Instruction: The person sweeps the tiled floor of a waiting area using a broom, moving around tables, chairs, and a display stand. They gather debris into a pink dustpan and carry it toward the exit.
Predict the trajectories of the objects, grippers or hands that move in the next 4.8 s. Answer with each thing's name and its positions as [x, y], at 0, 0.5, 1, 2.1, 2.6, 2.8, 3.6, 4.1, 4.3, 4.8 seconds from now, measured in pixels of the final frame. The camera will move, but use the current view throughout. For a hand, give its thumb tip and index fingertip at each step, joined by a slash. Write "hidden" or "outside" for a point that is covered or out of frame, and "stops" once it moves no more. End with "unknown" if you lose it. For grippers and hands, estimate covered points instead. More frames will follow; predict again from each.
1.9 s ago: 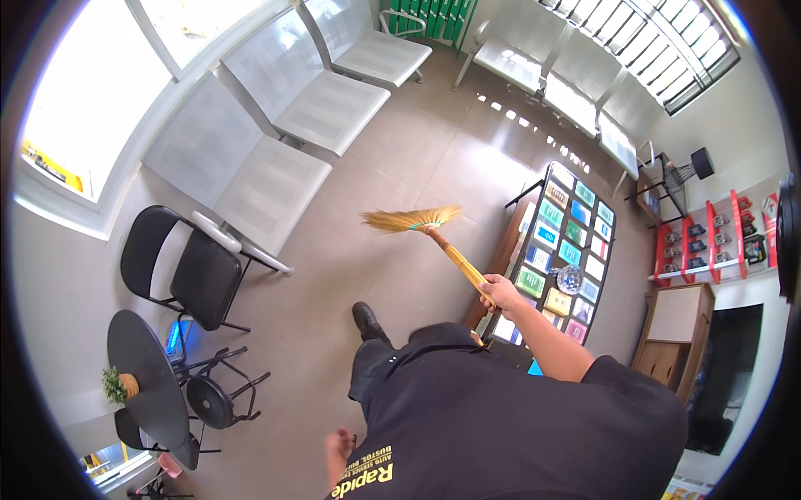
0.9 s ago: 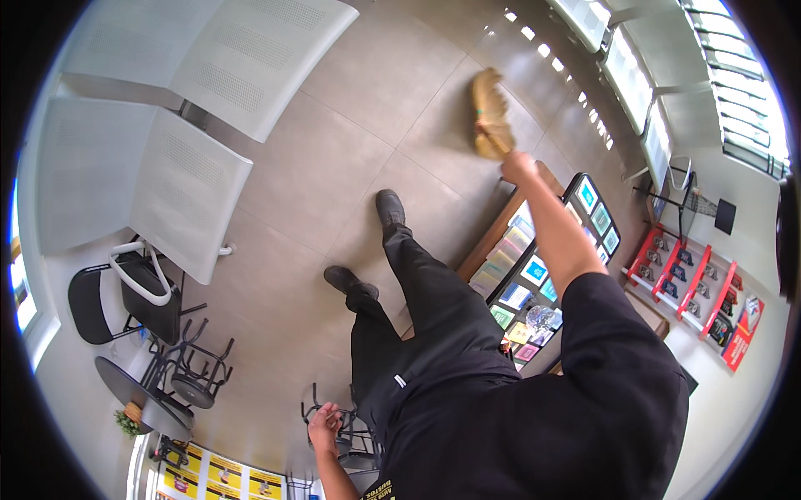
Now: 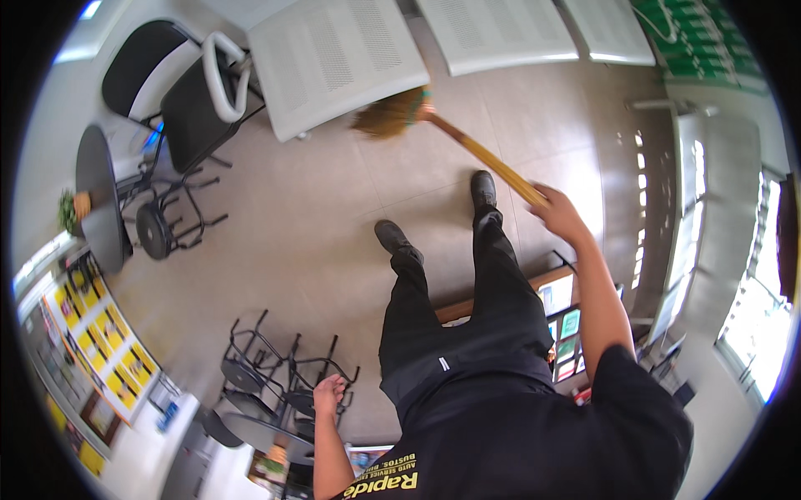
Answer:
straw broom with yellow handle: [447, 127] [593, 104] [449, 57] [251, 318] [322, 338] [389, 329] [237, 293] [241, 345] [266, 367] [257, 320]
left hand: [331, 380]/[338, 376] [433, 355]/[434, 356] [458, 371]/[466, 370] [483, 370]/[489, 358] [483, 336]/[488, 321] [478, 351]/[483, 335] [483, 340]/[487, 323] [453, 342]/[461, 326] [419, 364]/[421, 349] [399, 381]/[405, 368]
right hand: [530, 207]/[533, 187] [616, 157]/[620, 151] [481, 92]/[485, 83] [258, 294]/[259, 291] [322, 316]/[342, 312] [394, 290]/[401, 296] [220, 265]/[220, 260] [213, 316]/[220, 310] [243, 337]/[248, 336] [231, 292]/[236, 291]

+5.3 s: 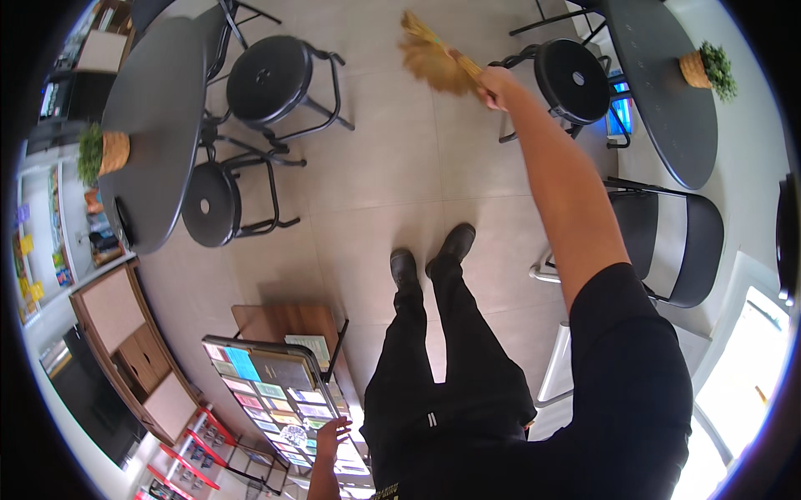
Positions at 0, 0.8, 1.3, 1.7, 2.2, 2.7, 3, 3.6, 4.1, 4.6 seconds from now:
straw broom with yellow handle: [452, 60] [510, 264] [477, 158] [500, 240] [538, 251] [553, 255] [541, 237] [552, 248] [568, 250] [519, 245]
left hand: [335, 420]/[346, 420] [301, 316]/[308, 324] [257, 251]/[263, 259] [294, 238]/[292, 243] [380, 255]/[387, 238] [420, 252]/[410, 245] [403, 258]/[398, 254] [396, 244]/[388, 243] [378, 251]/[383, 249] [372, 266]/[373, 268]
right hand: [475, 74]/[477, 80] [524, 392]/[529, 384] [456, 250]/[461, 252] [475, 381]/[489, 365] [479, 297]/[492, 298] [522, 256]/[532, 266] [484, 258]/[487, 258] [491, 235]/[492, 237] [519, 242]/[518, 245] [447, 270]/[448, 278]

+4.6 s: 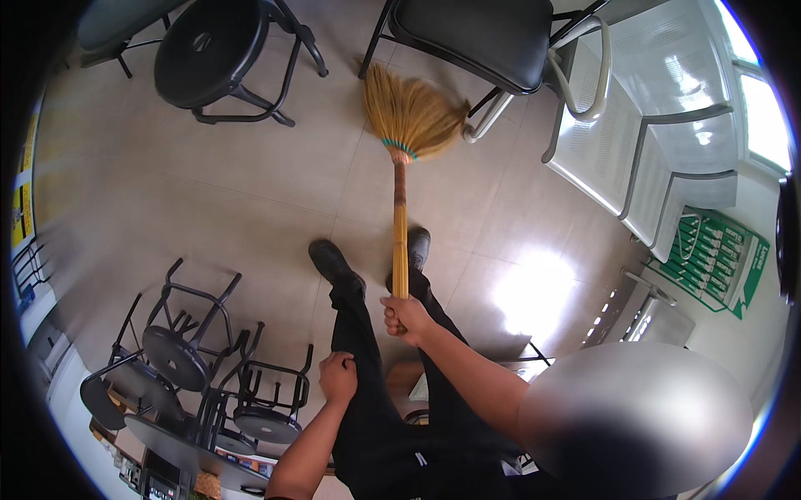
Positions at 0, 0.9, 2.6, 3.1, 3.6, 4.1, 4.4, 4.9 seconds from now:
straw broom with yellow handle: [400, 185] [435, 231] [293, 244] [258, 259] [79, 202] [57, 167] [86, 142] [145, 128]
black round stool: [219, 52] [219, 52] [219, 52] [219, 52] [219, 52] [212, 55] [232, 65] [275, 132]
left hand: [347, 362]/[351, 359] [323, 370]/[326, 364] [202, 363]/[214, 361] [202, 398]/[215, 396] [158, 358]/[169, 354] [171, 73]/[170, 85] [202, 95]/[196, 93] [256, 193]/[245, 176]
right hand: [380, 301]/[391, 303] [510, 363]/[500, 351] [492, 462]/[483, 405] [308, 317]/[310, 325] [101, 226]/[102, 223] [67, 195]/[86, 177] [83, 202]/[109, 161] [131, 285]/[142, 214]

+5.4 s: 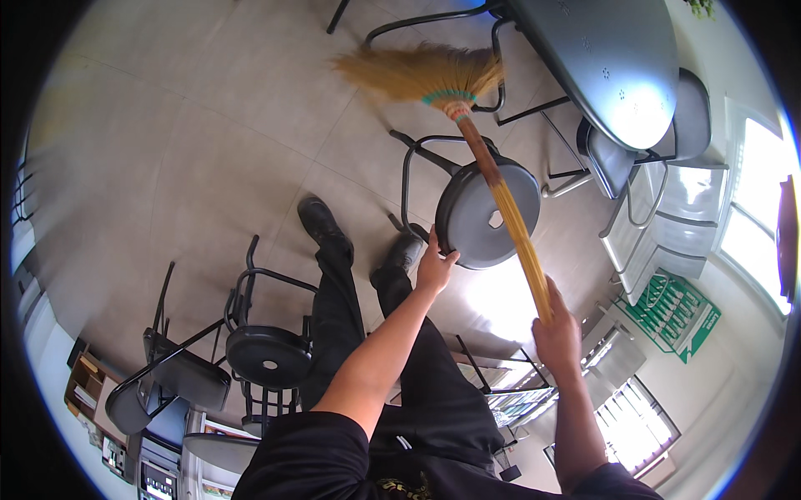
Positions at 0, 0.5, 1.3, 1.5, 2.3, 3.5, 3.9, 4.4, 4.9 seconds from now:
straw broom with yellow handle: [478, 147] [456, 104] [440, 53] [410, 42] [314, 165] [223, 188] [208, 197] [198, 201] [177, 154]
black round stool: [483, 209] [482, 208] [482, 208] [482, 208] [482, 208] [482, 210] [452, 175] [447, 90] [443, 82]
left hand: [455, 253]/[432, 223] [401, 274]/[395, 255] [326, 305]/[323, 296] [325, 308]/[323, 299] [333, 320]/[330, 309] [249, 281]/[250, 267] [234, 280]/[236, 267] [226, 288]/[230, 274] [231, 247]/[238, 223]
right hand: [540, 324]/[549, 279] [400, 211]/[425, 190] [420, 121]/[437, 115] [412, 104]/[430, 92] [338, 265]/[355, 242] [476, 251]/[480, 256] [433, 224]/[447, 226] [439, 132]/[441, 134] [290, 259]/[292, 235]

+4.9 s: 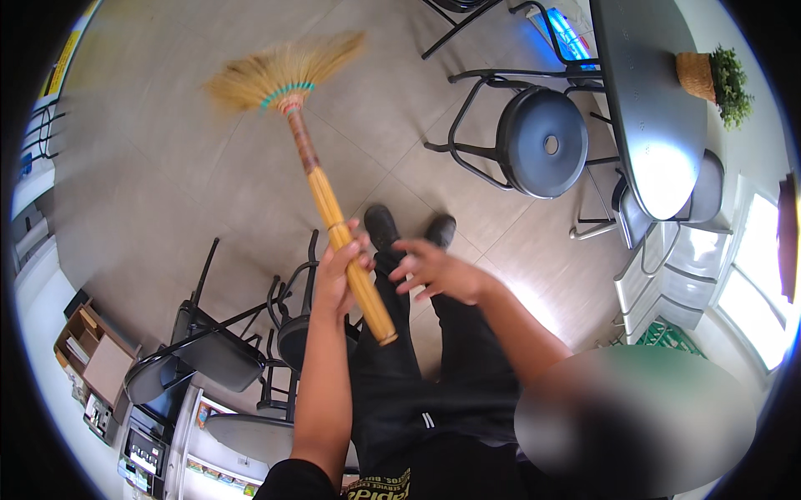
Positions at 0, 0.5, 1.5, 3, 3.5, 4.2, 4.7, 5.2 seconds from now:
straw broom with yellow handle: [304, 144] [381, 78] [405, 69] [264, 143] [135, 101] [229, 203] [205, 9] [164, 73]
left hand: [355, 245]/[354, 223] [407, 153]/[404, 144] [361, 166]/[352, 164] [335, 359]/[344, 351] [351, 361]/[364, 356] [385, 339]/[396, 330] [406, 337]/[418, 326] [430, 339]/[442, 329]
right hand: [413, 265]/[404, 243] [390, 199]/[397, 192] [371, 149]/[375, 147] [315, 167]/[312, 175] [183, 103]/[190, 110] [272, 179]/[276, 179] outside outside

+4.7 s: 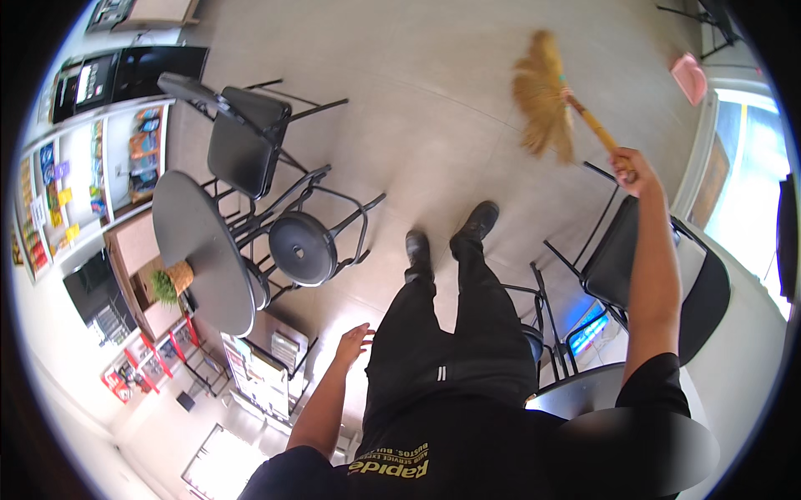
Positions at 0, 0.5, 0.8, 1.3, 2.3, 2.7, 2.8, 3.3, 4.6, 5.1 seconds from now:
straw broom with yellow handle: [577, 106] [530, 112] [387, 148] [384, 165] [303, 157] [356, 150] [392, 154] [566, 92] [600, 50] [634, 69]
left hand: [363, 328]/[368, 327] [361, 337]/[366, 337] [349, 335]/[356, 334] [341, 344]/[349, 344] [344, 357]/[352, 356] [347, 350]/[356, 349] [347, 347]/[356, 347] [365, 320]/[371, 321] [329, 230]/[338, 236] [318, 99]/[319, 117]
right hand: [612, 149]/[613, 156] [628, 208]/[617, 216] [495, 231]/[475, 228] [432, 227]/[433, 227] [334, 155]/[338, 160] [413, 160]/[410, 169] [455, 171]/[452, 180] [611, 133]/[607, 139] [629, 90]/[625, 93] [630, 129]/[633, 132]

